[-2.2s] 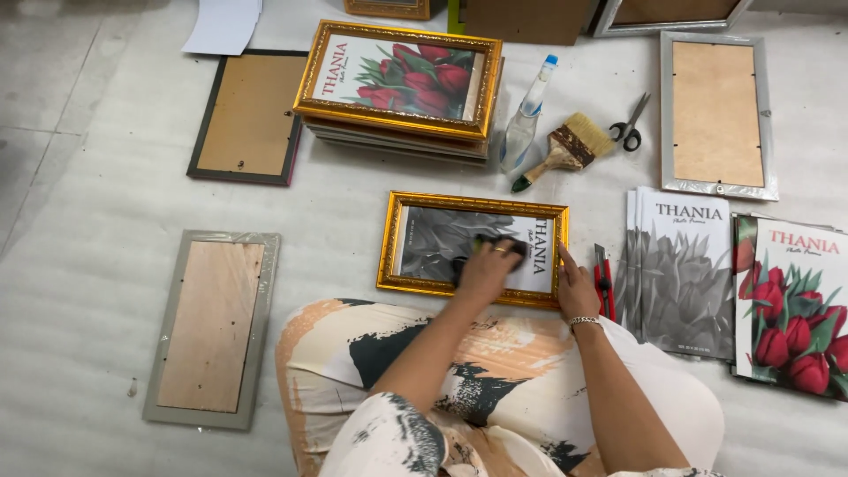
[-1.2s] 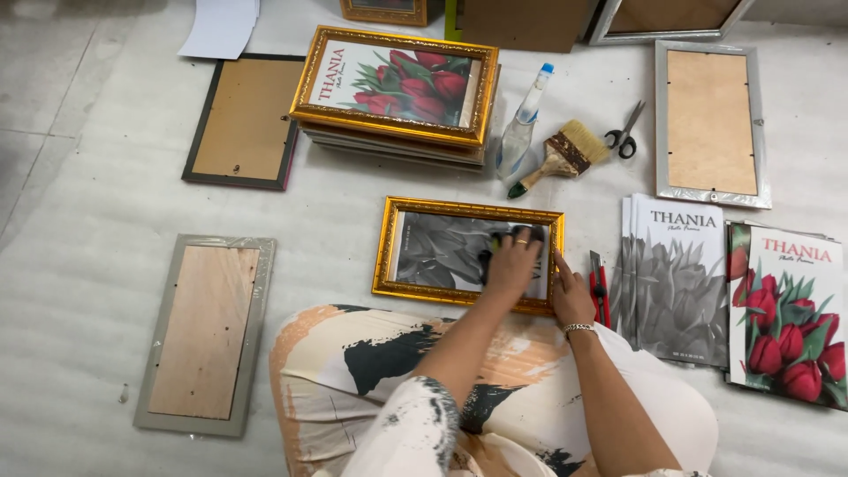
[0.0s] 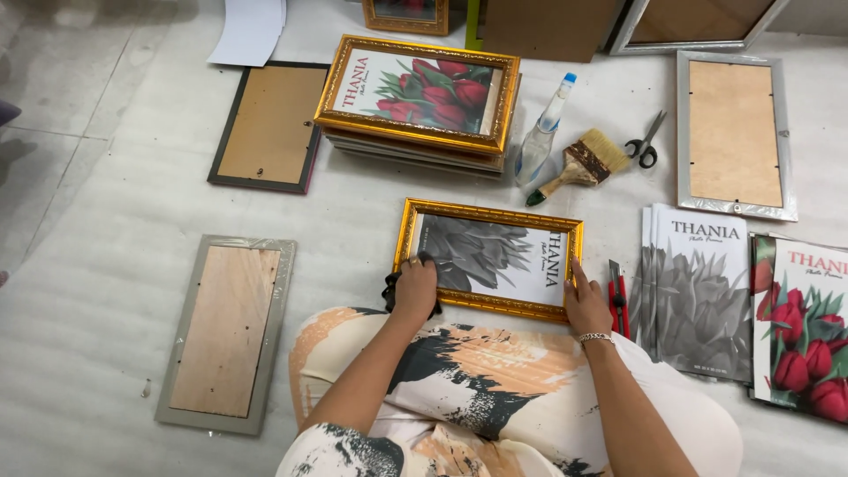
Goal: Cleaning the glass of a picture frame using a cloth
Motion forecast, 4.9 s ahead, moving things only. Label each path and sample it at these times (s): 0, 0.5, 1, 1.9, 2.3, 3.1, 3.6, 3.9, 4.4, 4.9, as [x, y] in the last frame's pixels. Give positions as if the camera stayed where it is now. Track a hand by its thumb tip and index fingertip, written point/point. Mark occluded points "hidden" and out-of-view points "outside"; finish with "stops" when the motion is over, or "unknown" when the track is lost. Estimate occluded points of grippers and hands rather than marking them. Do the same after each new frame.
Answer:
black cleaning cloth: [408, 285] [414, 261] [426, 255] [457, 250] [469, 274] [497, 256] [513, 286] [517, 254] [522, 278] [519, 252]
left hand: [423, 279]/[426, 267] [428, 248]/[433, 240] [441, 243]/[445, 238] [473, 238]/[480, 231] [482, 277]/[494, 269] [515, 259]/[526, 249] [530, 304]/[539, 292] [541, 256]/[556, 240] [547, 280]/[563, 261] [540, 247]/[553, 242]
right hand: [568, 283]/[575, 261] [566, 283]/[574, 261] [567, 284]/[573, 261] [568, 283]/[574, 261] [566, 283]/[572, 262] [568, 284]/[573, 263] [566, 284]/[573, 263] [568, 285]/[573, 263] [585, 287]/[581, 262] [573, 285]/[575, 263]

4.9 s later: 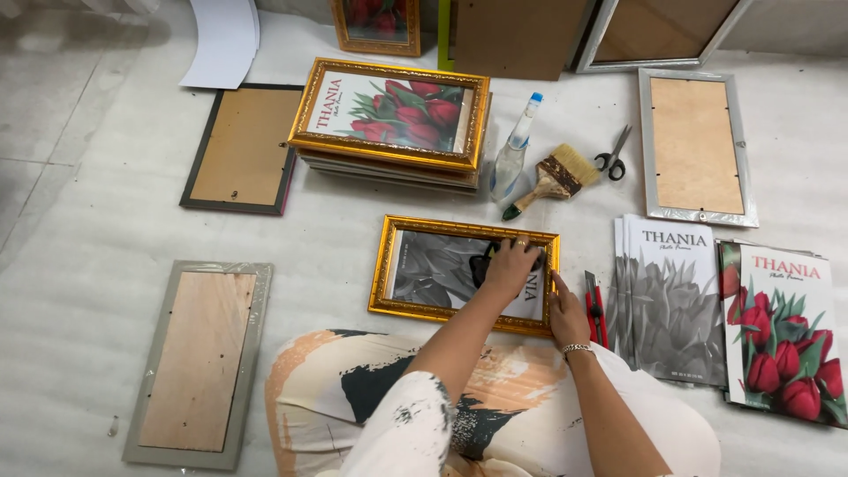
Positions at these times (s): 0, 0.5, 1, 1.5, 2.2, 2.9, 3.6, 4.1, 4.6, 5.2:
black cleaning cloth: [498, 264] [488, 304] [474, 274] [446, 261] [416, 259] [399, 259] [396, 292] [422, 297] [439, 263] [468, 264]
left hand: [519, 258]/[531, 253] [506, 311]/[519, 306] [494, 270]/[509, 260] [457, 256]/[474, 244] [424, 251]/[436, 243] [409, 253]/[413, 239] [405, 285]/[415, 263] [434, 290]/[445, 285] [453, 253]/[463, 244] [478, 255]/[489, 242]

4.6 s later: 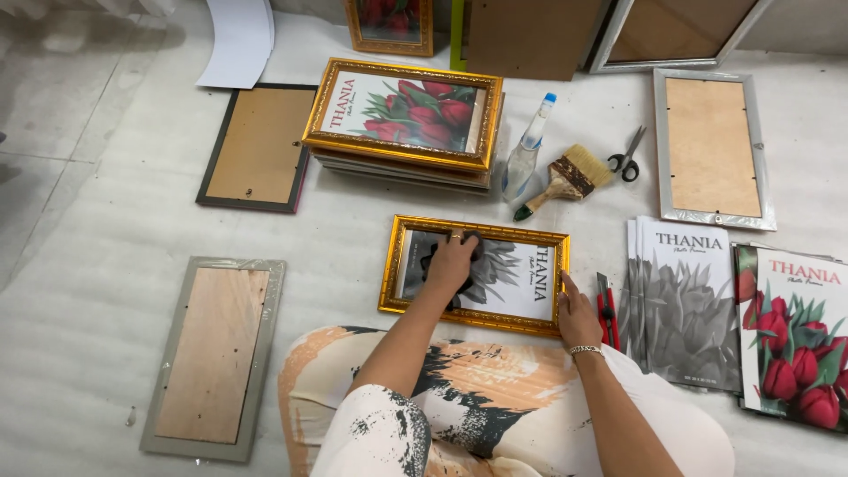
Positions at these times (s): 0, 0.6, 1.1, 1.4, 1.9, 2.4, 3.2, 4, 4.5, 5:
black cleaning cloth: [449, 262] [478, 264] [492, 295] [504, 267] [507, 280] [516, 285] [511, 283] [481, 285] [458, 260] [426, 302]
left hand: [464, 252]/[473, 244] [488, 254]/[499, 242] [503, 296]/[517, 285] [516, 261]/[532, 248] [522, 280]/[535, 270] [533, 287]/[545, 273] [527, 284]/[539, 273] [488, 285]/[504, 276] [473, 246]/[486, 243] [435, 292]/[451, 288]

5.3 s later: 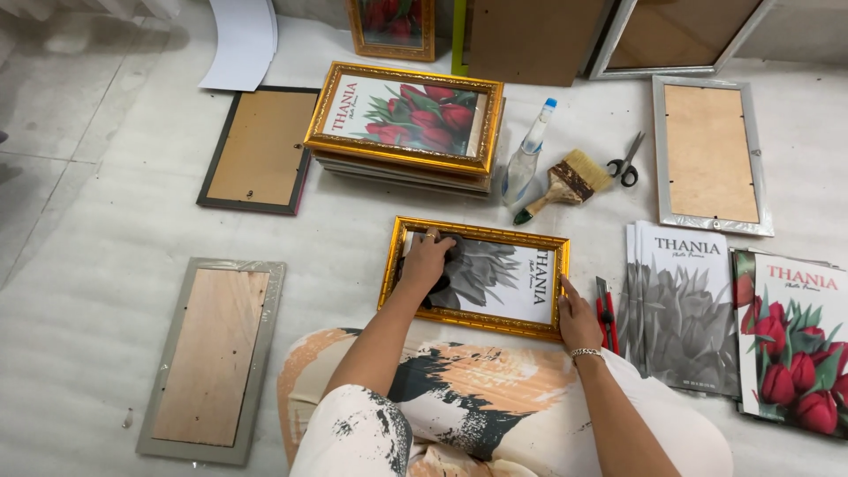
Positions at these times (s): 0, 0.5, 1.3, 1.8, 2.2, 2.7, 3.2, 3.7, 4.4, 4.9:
black cleaning cloth: [427, 268] [408, 290] [425, 269] [421, 302] [439, 277] [461, 268] [489, 279] [508, 303] [516, 311] [519, 309]
left hand: [439, 255]/[452, 245] [412, 275]/[421, 263] [419, 252]/[413, 246] [426, 291]/[436, 280] [449, 273]/[459, 256] [472, 254]/[481, 242] [497, 270]/[511, 261] [516, 303]/[530, 297] [524, 303]/[540, 295] [527, 307]/[541, 295]

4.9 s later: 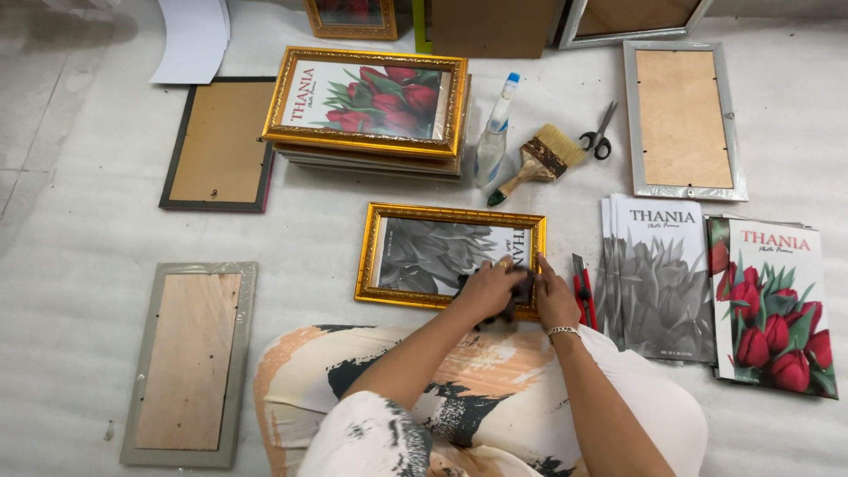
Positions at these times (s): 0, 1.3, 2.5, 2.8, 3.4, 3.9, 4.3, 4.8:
black cleaning cloth: [498, 291] [444, 272] [395, 263] [391, 289] [388, 290] [413, 269] [431, 264] [465, 286]
left hand: [506, 289]/[519, 277] [455, 266]/[468, 251] [397, 246]/[395, 232] [389, 275]/[383, 265] [398, 284]/[408, 267] [428, 254]/[435, 235] [440, 249]/[452, 236] [472, 280]/[490, 268]

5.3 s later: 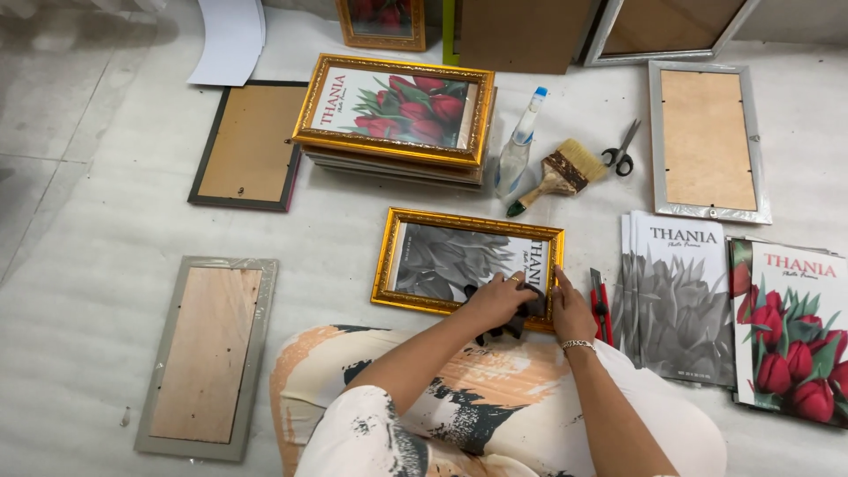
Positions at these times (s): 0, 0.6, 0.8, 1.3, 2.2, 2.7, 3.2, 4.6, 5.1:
black cleaning cloth: [504, 309] [514, 287] [507, 313] [507, 274] [446, 296] [433, 285] [413, 258] [496, 287] [497, 287]
left hand: [515, 304]/[529, 295] [525, 275]/[538, 264] [517, 306]/[530, 299] [517, 266]/[534, 260] [452, 292]/[473, 286] [442, 280]/[459, 270] [423, 245]/[435, 230] [513, 282]/[488, 261] [387, 292]/[368, 278]

